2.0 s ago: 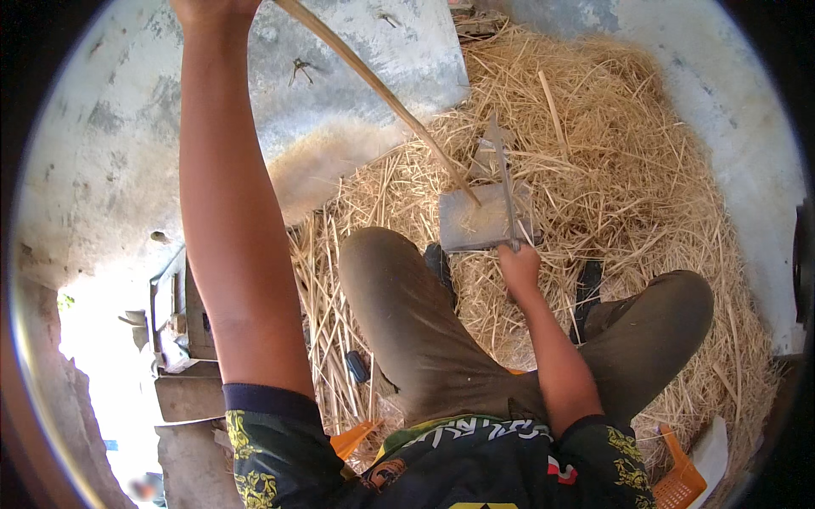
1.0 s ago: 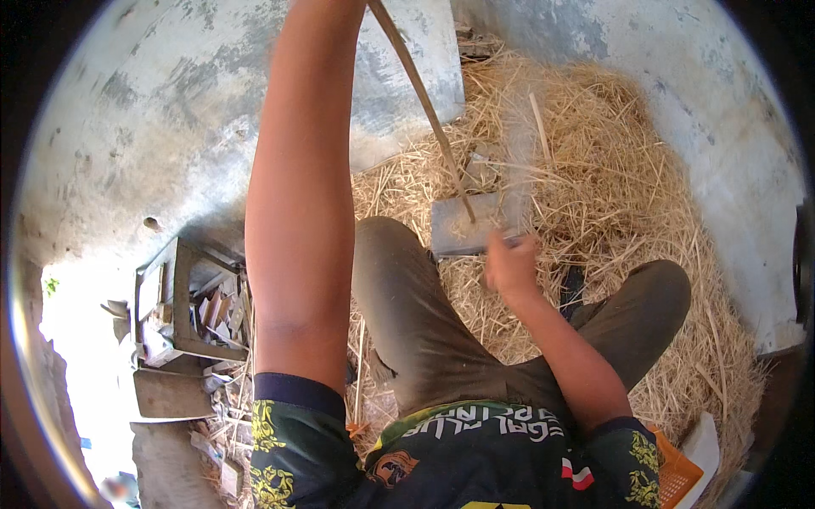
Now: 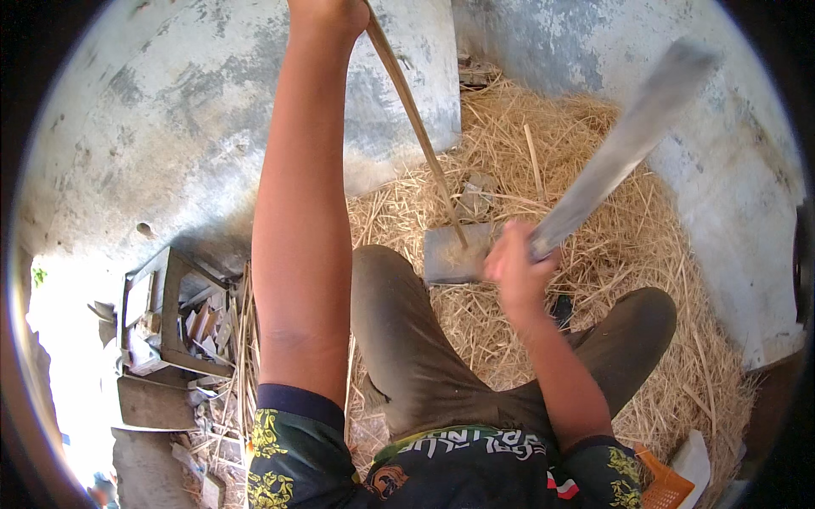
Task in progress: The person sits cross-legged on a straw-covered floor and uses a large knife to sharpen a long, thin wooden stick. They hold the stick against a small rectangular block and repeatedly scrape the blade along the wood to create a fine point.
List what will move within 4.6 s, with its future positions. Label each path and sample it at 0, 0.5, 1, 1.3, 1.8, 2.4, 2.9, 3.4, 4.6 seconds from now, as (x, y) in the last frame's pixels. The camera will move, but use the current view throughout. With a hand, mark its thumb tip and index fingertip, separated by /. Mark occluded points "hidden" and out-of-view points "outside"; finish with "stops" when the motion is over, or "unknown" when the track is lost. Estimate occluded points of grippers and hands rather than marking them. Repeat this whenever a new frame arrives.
long thin wooden stick: (413, 115) (408, 114) (445, 112) (466, 105) (490, 128) (447, 126) (441, 135) (446, 139) (490, 139)
large knife with wooden handle: (605, 172) (633, 179) (650, 184) (510, 207) (512, 250) (517, 226) (495, 234) (507, 215) (633, 174)
right hand: (500, 224)/(498, 251) (536, 220)/(534, 243) (560, 220)/(552, 240) (510, 281)/(518, 297) (513, 310)/(521, 325) (506, 294)/(511, 308) (503, 293)/(512, 308) (520, 286)/(525, 302) (586, 229)/(594, 259)

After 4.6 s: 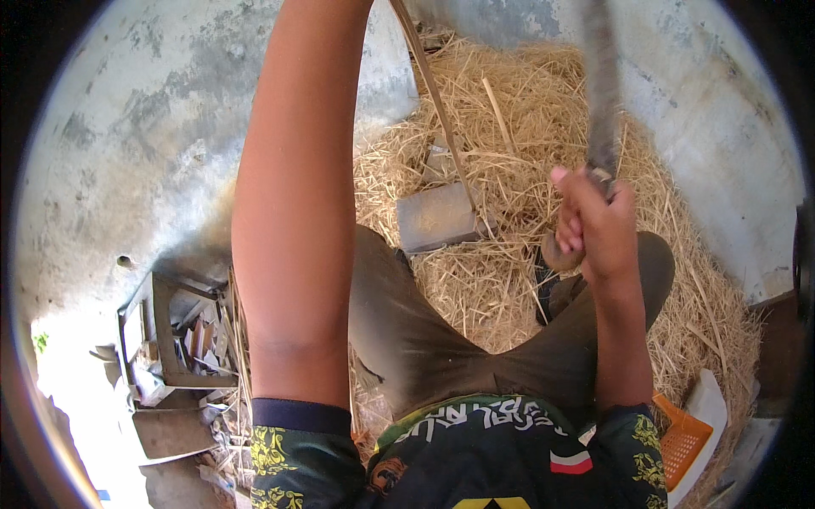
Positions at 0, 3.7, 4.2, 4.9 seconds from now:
long thin wooden stick: (433, 92) hidden (414, 93) (411, 93)
large knife with wooden handle: (602, 108) (486, 215) (482, 216) (469, 223)
right hand: (558, 173)/(572, 205) (482, 248)/(486, 257) (474, 253)/(476, 260) (477, 272)/(482, 278)

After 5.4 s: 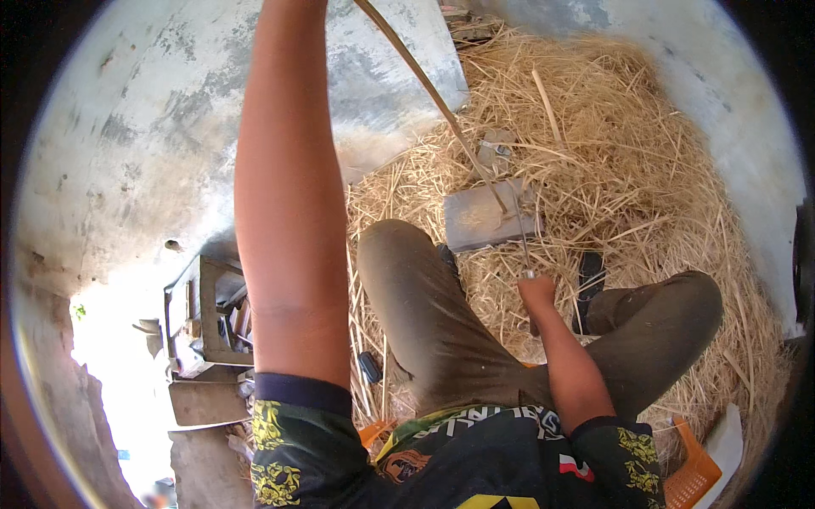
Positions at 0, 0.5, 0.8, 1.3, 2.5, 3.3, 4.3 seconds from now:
long thin wooden stick: (432, 92) (437, 89) (437, 84) (434, 84) (404, 89) (403, 90) (404, 110)
large knife with wooden handle: (522, 232) (573, 165) (635, 118) (653, 112) (600, 94) (561, 162) (524, 100)
right hand: (522, 276)/(529, 283) (534, 218)/(535, 234) (599, 186)/(602, 209) (615, 172)/(620, 191) (572, 171)/(577, 199) (536, 211)/(540, 222) (533, 179)/(551, 200)

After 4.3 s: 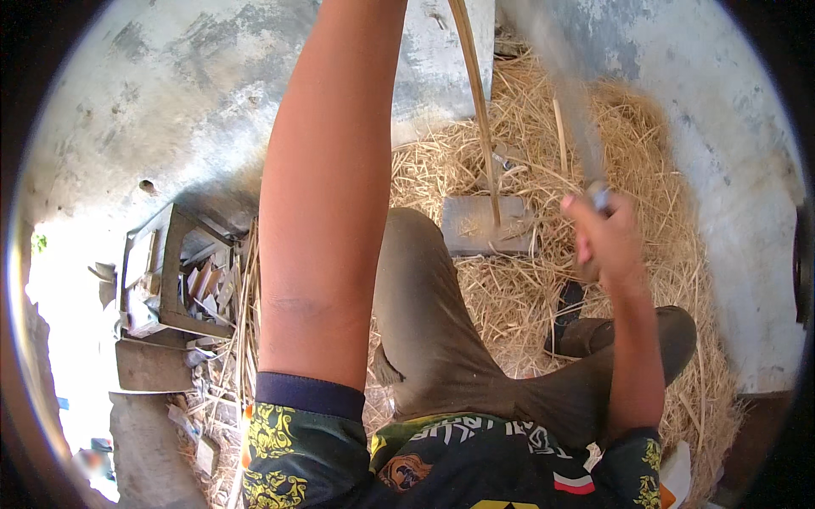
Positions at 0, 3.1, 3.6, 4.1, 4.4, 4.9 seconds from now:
long thin wooden stick: (479, 99) hidden hidden (504, 109) (502, 108) (525, 104)
large knife with wooden handle: (579, 127) (520, 258) (539, 212) (512, 266) (533, 215) (537, 202)
right hand: (568, 202)/(580, 225) (516, 293)/(523, 301) (520, 258)/(523, 269) (509, 309)/(515, 318) (522, 267)/(525, 279) (523, 277)/(533, 286)

